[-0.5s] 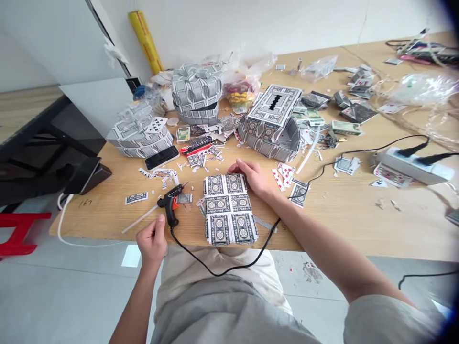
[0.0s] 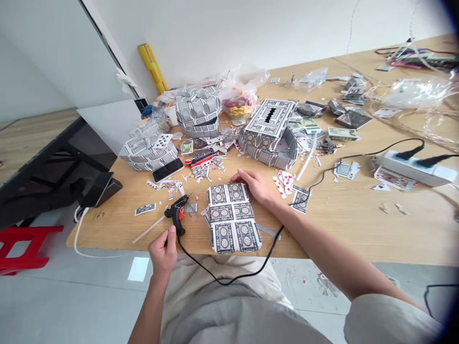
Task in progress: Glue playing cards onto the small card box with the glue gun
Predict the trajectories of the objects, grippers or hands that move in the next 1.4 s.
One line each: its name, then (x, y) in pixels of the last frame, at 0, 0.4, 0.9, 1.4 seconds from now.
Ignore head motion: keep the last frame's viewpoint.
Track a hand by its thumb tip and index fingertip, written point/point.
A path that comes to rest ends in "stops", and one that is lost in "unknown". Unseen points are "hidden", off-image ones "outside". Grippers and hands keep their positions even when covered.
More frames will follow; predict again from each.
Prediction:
black glue gun with orange trigger: (176, 211) (176, 211) (172, 207) (187, 186)
left hand: (173, 229)/(169, 249) (173, 226)/(170, 245) (179, 218)/(174, 228) (189, 197)/(181, 207)
right hand: (237, 169)/(233, 184) (235, 171)/(232, 184) (231, 178)/(231, 185) (231, 176)/(232, 184)

